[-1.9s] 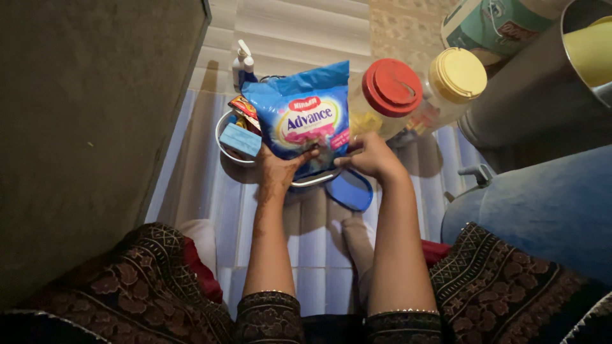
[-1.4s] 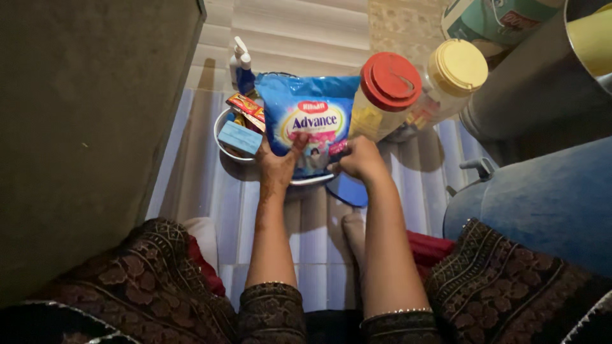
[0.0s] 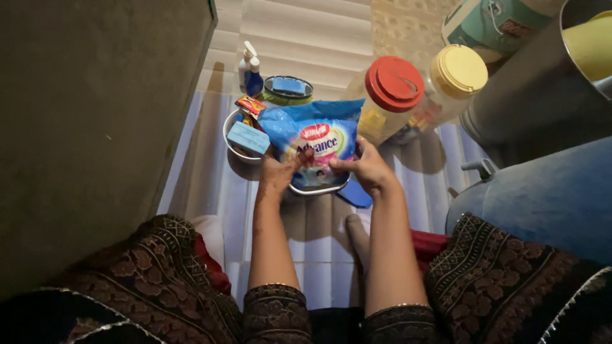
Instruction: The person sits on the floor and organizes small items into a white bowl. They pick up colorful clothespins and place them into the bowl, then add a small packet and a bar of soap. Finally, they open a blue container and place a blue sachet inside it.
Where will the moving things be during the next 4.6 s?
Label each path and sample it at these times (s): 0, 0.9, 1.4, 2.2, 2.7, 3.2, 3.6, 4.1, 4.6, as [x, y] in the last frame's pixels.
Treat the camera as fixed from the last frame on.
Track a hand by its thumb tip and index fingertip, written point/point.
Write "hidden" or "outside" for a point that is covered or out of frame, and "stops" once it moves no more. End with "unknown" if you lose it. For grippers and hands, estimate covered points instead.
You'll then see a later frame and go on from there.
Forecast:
blue Advance detergent packet: [316, 141] [318, 159] [319, 163] [313, 165] [317, 169] [316, 166] [313, 161] [317, 171] [323, 173]
left hand: [312, 152]/[287, 134] [292, 149]/[289, 142] [289, 144]/[293, 148] [285, 152]/[279, 144] [289, 165]/[273, 147] [294, 170]/[281, 151] [315, 173]/[282, 157] [303, 159]/[292, 158] [309, 147]/[293, 147]
right hand: [331, 163]/[338, 137] [335, 180]/[353, 157] [342, 189]/[341, 165] [328, 184]/[361, 160] [330, 185]/[342, 164] [346, 172]/[351, 155] [340, 176]/[349, 159] [339, 190]/[334, 163] [344, 181]/[351, 172]

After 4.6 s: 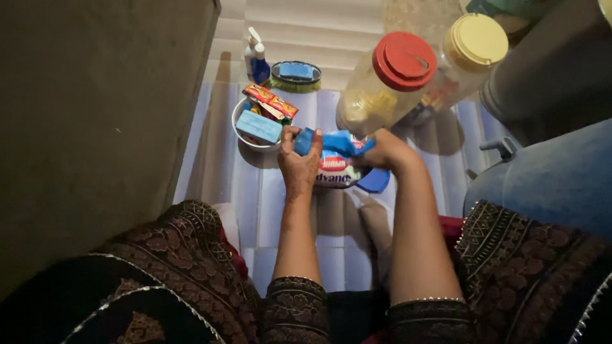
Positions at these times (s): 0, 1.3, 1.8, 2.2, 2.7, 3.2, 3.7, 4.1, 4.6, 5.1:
left hand: [318, 131]/[302, 133] [318, 127]/[303, 128] [308, 127]/[303, 133] [321, 138]/[306, 125] [315, 136]/[307, 144] [315, 182]/[304, 133] [311, 146]/[309, 141] [311, 146]/[309, 140] [327, 162]/[311, 134] [291, 132]/[299, 137]
right hand: [354, 165]/[361, 156] [346, 161]/[357, 154] [353, 163]/[360, 146] [341, 172]/[354, 137] [337, 170]/[346, 142] [346, 145]/[349, 137] [342, 167]/[343, 147] [358, 162]/[362, 151] [343, 169]/[348, 162] [344, 166]/[357, 155]

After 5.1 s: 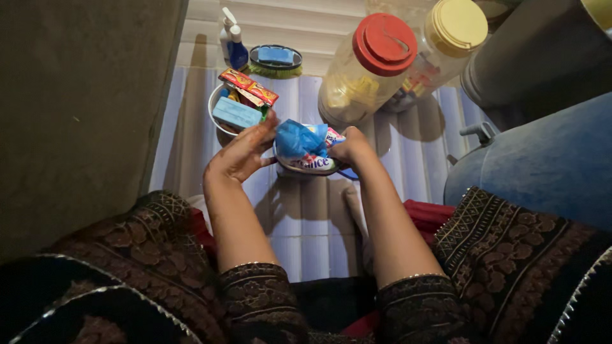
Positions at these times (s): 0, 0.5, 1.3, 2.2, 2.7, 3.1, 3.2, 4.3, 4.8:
left hand: [270, 118]/[280, 123] [295, 145]/[287, 139] [291, 141]/[274, 129] [293, 145]/[280, 126] [300, 131]/[303, 128] [305, 142]/[301, 130] [302, 142]/[301, 126] [308, 136]/[303, 129] [312, 138]/[302, 120]
right hand: [329, 153]/[341, 141] [323, 151]/[344, 142] [343, 123]/[336, 145] [340, 148]/[340, 147] [341, 143]/[343, 142] [342, 142]/[344, 148] [342, 139]/[342, 140] [332, 156]/[334, 137] [328, 149]/[333, 129]

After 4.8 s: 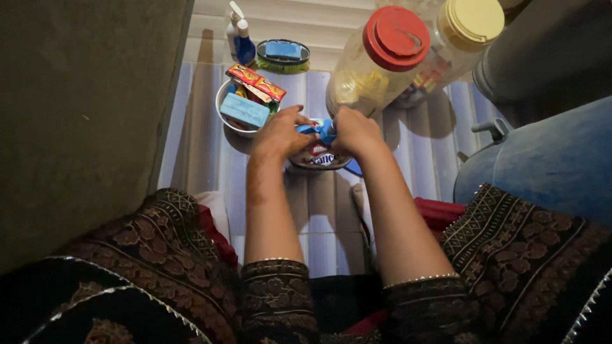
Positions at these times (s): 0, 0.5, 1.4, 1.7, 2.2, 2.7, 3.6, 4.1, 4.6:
blue Advance detergent packet: [320, 143] [334, 138] [331, 139] [329, 138] [327, 133] [330, 137] [323, 141] [326, 138] [326, 136]
left hand: [318, 138]/[309, 120] [320, 133]/[319, 124] [325, 155]/[326, 126] [321, 146]/[321, 129] [319, 149]/[314, 129] [322, 155]/[318, 113] [308, 146]/[305, 121] [315, 154]/[308, 117] [294, 135]/[296, 117]
right hand: [335, 149]/[339, 128] [335, 159]/[338, 135] [328, 162]/[332, 124] [331, 155]/[328, 130] [325, 155]/[333, 131] [348, 155]/[339, 125] [333, 149]/[341, 124] [330, 149]/[342, 122] [363, 137]/[353, 125]

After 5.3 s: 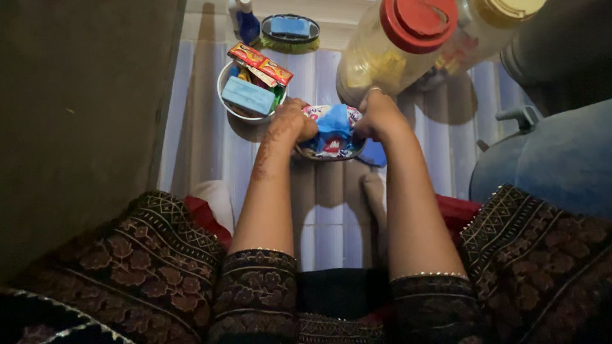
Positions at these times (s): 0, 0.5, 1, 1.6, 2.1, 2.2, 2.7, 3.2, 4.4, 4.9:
blue Advance detergent packet: [332, 131] [333, 131] [327, 135] [341, 134] [332, 128] [331, 126] [329, 123] [326, 118] [329, 126] [363, 138]
white and blue plastic container: [328, 157] [328, 157] [328, 157] [328, 157] [328, 157] [328, 157] [328, 157] [328, 157] [317, 158] [316, 158]
left hand: [312, 126]/[306, 108] [316, 132]/[298, 108] [323, 125]/[325, 110] [324, 123]/[325, 98] [317, 122]/[325, 108] [318, 121]/[325, 107] [318, 117]/[325, 111] [317, 118]/[323, 108] [326, 162]/[286, 127] [291, 153]/[292, 148]
right hand: [360, 131]/[366, 111] [351, 131]/[355, 119] [347, 130]/[352, 118] [356, 107]/[344, 101] [342, 105]/[344, 108] [343, 106]/[348, 95] [345, 109]/[338, 101] [342, 105]/[340, 97] [284, 128]/[307, 110] [292, 119]/[310, 134]

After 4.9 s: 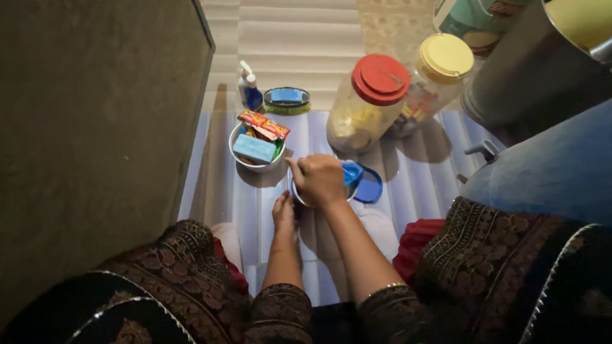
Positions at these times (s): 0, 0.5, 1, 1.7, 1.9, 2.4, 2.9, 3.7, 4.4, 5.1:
blue Advance detergent packet: [348, 173] [356, 166] hidden hidden hidden hidden hidden hidden [345, 206] [348, 175]
white and blue plastic container: [311, 194] [310, 153] [340, 159] [363, 152] [379, 151] [381, 145] [377, 135] [370, 138] [362, 143] [324, 189]
left hand: [290, 194]/[291, 189] [269, 150]/[272, 144] [357, 130]/[314, 110] [399, 142]/[359, 112] [413, 154]/[384, 117] [397, 151]/[373, 107] [397, 134]/[362, 97] [395, 107]/[346, 85] [381, 115]/[337, 95] [289, 186]/[296, 205]
right hand: [287, 162]/[304, 174] [366, 111]/[364, 138] [366, 146]/[337, 141] [360, 155]/[338, 139] [360, 158]/[339, 143] [365, 164]/[346, 151] [363, 163]/[345, 152] [356, 152]/[341, 141] [364, 168]/[353, 160] [338, 174]/[344, 165]

